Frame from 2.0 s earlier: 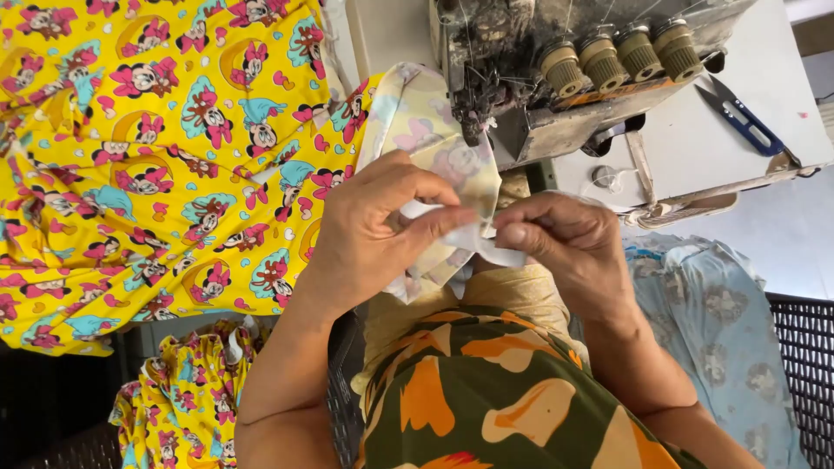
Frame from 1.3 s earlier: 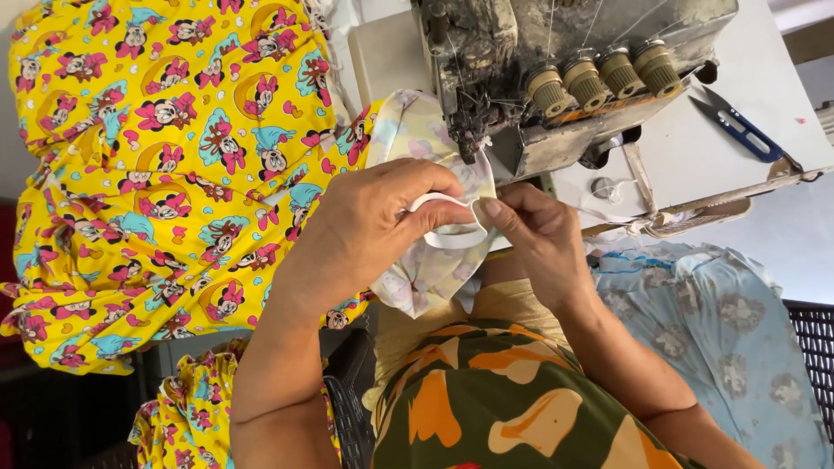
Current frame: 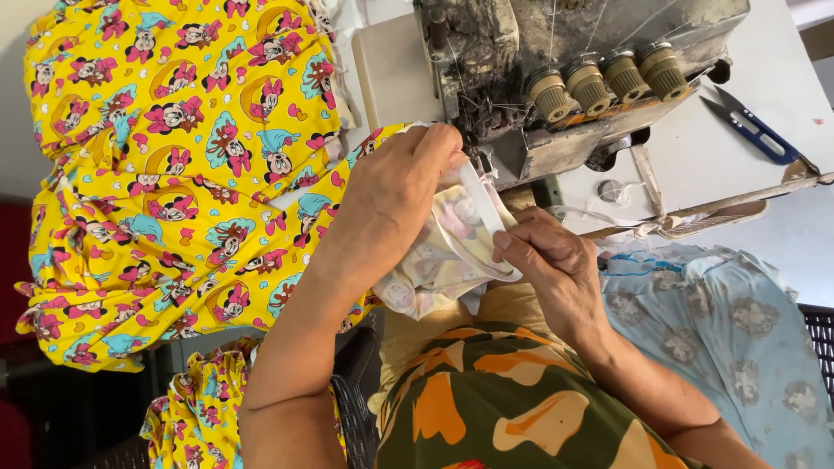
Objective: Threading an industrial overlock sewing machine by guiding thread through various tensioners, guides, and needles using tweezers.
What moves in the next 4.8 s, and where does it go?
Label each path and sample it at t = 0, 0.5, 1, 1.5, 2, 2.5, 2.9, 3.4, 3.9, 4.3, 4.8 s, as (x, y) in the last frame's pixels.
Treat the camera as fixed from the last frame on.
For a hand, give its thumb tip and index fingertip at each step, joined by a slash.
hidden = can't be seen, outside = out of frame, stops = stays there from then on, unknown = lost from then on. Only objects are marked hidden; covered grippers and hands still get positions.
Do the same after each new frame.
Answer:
yellow cartoon-print garment: (437, 254) (440, 249) (452, 239) (433, 220) (425, 230) (409, 233) (396, 227) (403, 291) (387, 241) (386, 231) (386, 218)
white elastic band: (482, 206) (486, 204) (482, 199) (487, 185) (472, 206) (446, 205) (434, 186) (438, 261) (461, 250) (450, 252) (437, 235)
left hand: (453, 156)/(443, 167) (460, 148)/(446, 157) (449, 159)/(449, 154) (443, 140)/(434, 130) (431, 120)/(428, 109) (429, 106)/(421, 99) (422, 88)/(406, 84) (404, 241)/(404, 197) (393, 302)/(396, 289) (409, 314)/(424, 310) (427, 355)/(441, 328)
right hand: (500, 237)/(496, 262) (508, 236)/(521, 267) (510, 241)/(554, 250) (514, 214)/(548, 220) (504, 217)/(538, 223) (481, 213)/(519, 226) (467, 205)/(505, 221) (487, 232)/(487, 211) (461, 332)/(457, 321) (465, 328)/(457, 314) (444, 316)/(446, 303)

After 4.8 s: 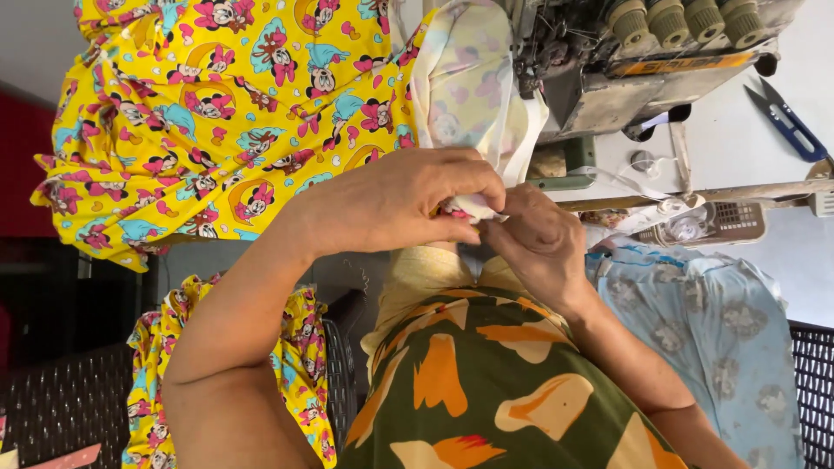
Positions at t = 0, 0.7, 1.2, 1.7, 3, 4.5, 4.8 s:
yellow cartoon-print garment: (456, 104) (464, 115) (475, 113) (474, 120) (447, 157) (442, 155) (463, 99)
white elastic band: (502, 130) (525, 156) (536, 144) (483, 136) (465, 98) (454, 83) (516, 143)
left hand: (476, 238)/(494, 214) (485, 228)/(497, 222) (490, 209)/(490, 205) (440, 166)/(448, 161) (408, 102)/(417, 101) (386, 79)/(403, 81) (436, 209)/(490, 233)
right hand: (485, 224)/(490, 210) (540, 228)/(525, 210) (532, 243)/(514, 210) (497, 207)/(525, 187) (548, 218)/(532, 209) (540, 198)/(534, 195) (544, 153)/(536, 152)

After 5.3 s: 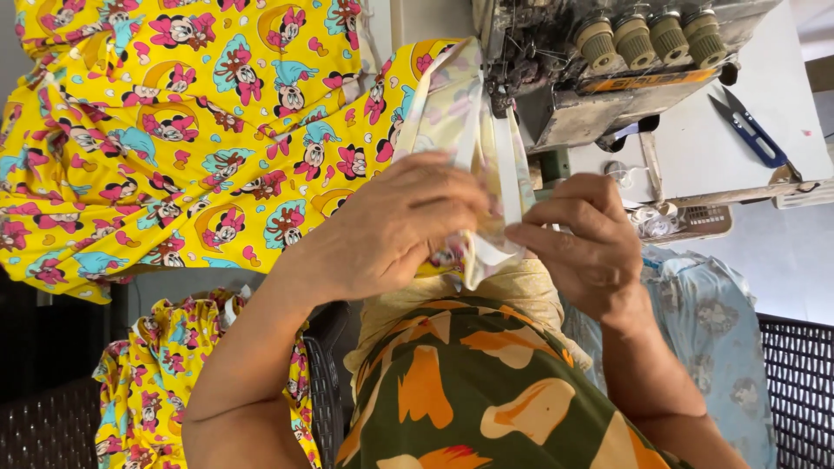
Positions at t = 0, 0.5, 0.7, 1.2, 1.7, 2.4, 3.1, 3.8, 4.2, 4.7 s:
yellow cartoon-print garment: (430, 130) (465, 136) (465, 138) (469, 132) (464, 124) (445, 124) (418, 195) (410, 200) (419, 196) (423, 143)
white elastic band: (506, 176) (512, 177) (510, 179) (511, 178) (513, 165) (480, 155) (496, 220) (484, 203) (495, 200) (506, 185)
left hand: (448, 226)/(486, 230) (424, 190)/(438, 198) (423, 185)/(428, 196) (451, 190)/(449, 190) (444, 170)/(453, 179) (431, 125)/(435, 126) (460, 361)/(467, 357) (448, 352)/(455, 344) (471, 345)/(464, 345) (445, 233)/(462, 238)
right hand: (513, 234)/(509, 231) (516, 265)/(510, 263) (518, 268)/(508, 266) (521, 276)/(513, 271) (531, 263)/(519, 258) (505, 167)/(501, 163) (501, 192)/(500, 174) (492, 239)/(493, 238) (494, 239)/(486, 233) (506, 261)/(502, 259)

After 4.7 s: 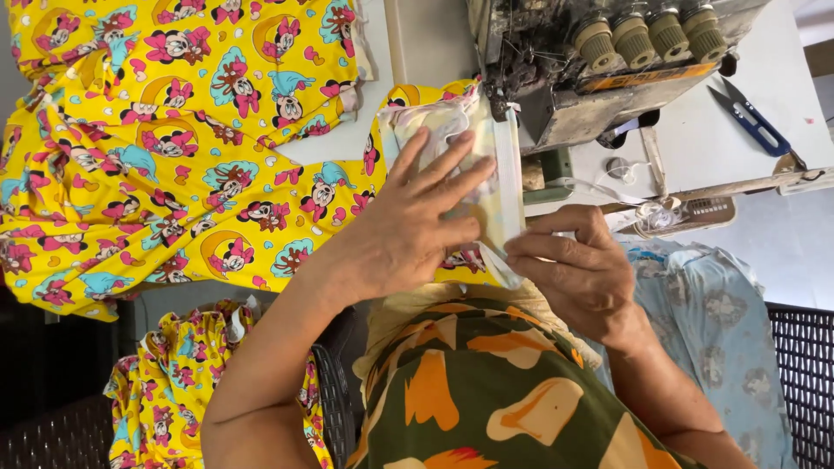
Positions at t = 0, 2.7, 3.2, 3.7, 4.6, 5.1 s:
yellow cartoon-print garment: (424, 150) hidden hidden (545, 117) (445, 166) (447, 113)
right hand: (511, 266)/(508, 264) (626, 195)/(576, 174) (658, 195)/(615, 183) (634, 175)/(590, 155) (526, 240)/(512, 240) (546, 244)/(520, 247)

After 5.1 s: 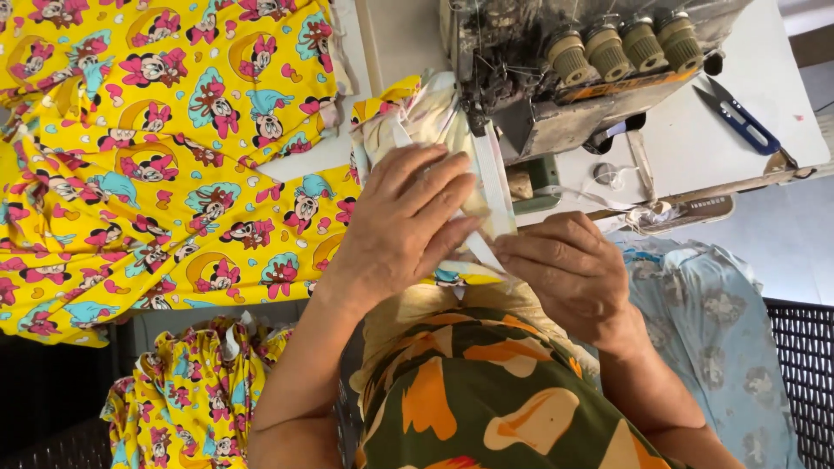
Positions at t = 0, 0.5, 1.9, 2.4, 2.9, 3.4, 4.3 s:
yellow cartoon-print garment: (417, 137) (434, 146) (394, 195) (451, 194) (402, 198) (380, 179) (384, 196)
white elastic band: (493, 202) (461, 180) (449, 157) (484, 166) (481, 195) (476, 171) (407, 210)
left hand: (485, 221)/(475, 182) (436, 140)/(448, 125) (502, 323)/(481, 307) (480, 192)/(479, 195) (490, 274)/(490, 271) (485, 213)/(485, 209) (393, 262)/(417, 227)
right hand: (521, 261)/(496, 265) (508, 200)/(490, 209) (479, 236)/(493, 209) (475, 251)/(480, 244) (488, 258)/(487, 250) (478, 230)/(484, 215) (440, 273)/(458, 232)

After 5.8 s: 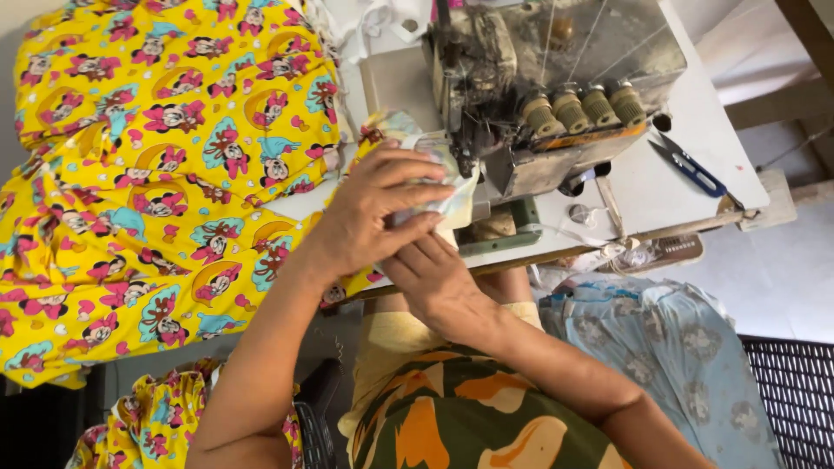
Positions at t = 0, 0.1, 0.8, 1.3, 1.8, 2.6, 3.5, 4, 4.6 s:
yellow cartoon-print garment: (417, 182) (419, 174) (377, 207) (331, 240) (307, 249) (205, 224) (191, 190) stops
white elastic band: (417, 137) (416, 129) (347, 164) (291, 181) (256, 200) (84, 139) (188, 122) stops
blue thread snips: (691, 168) (691, 168) (673, 165) (478, 216) (391, 216) (515, 246) (686, 160) stops
metal sewing machine cloth plate: (397, 85) (397, 85) (397, 85) (397, 85) (397, 85) (397, 85) (404, 104) (406, 105) (392, 106)
metal sewing machine front cover: (563, 167) (563, 167) (563, 167) (563, 167) (563, 167) (563, 167) (563, 167) (568, 153) (531, 219)
left hand: (441, 219)/(453, 191) (427, 204)/(444, 184) (343, 199)/(343, 200) (273, 225)/(270, 212) (244, 254)/(241, 240) (83, 187)/(46, 182) (426, 151)/(424, 120) (422, 145)/(421, 120) (383, 133)/(386, 114)
right hand: (412, 266)/(377, 250) (387, 257)/(365, 242) (665, 167)/(669, 167) (467, 221)/(483, 201) (374, 217)/(398, 219) (486, 223)/(504, 210) (524, 198)/(549, 205) (525, 164)/(560, 173) (513, 255)/(533, 242)

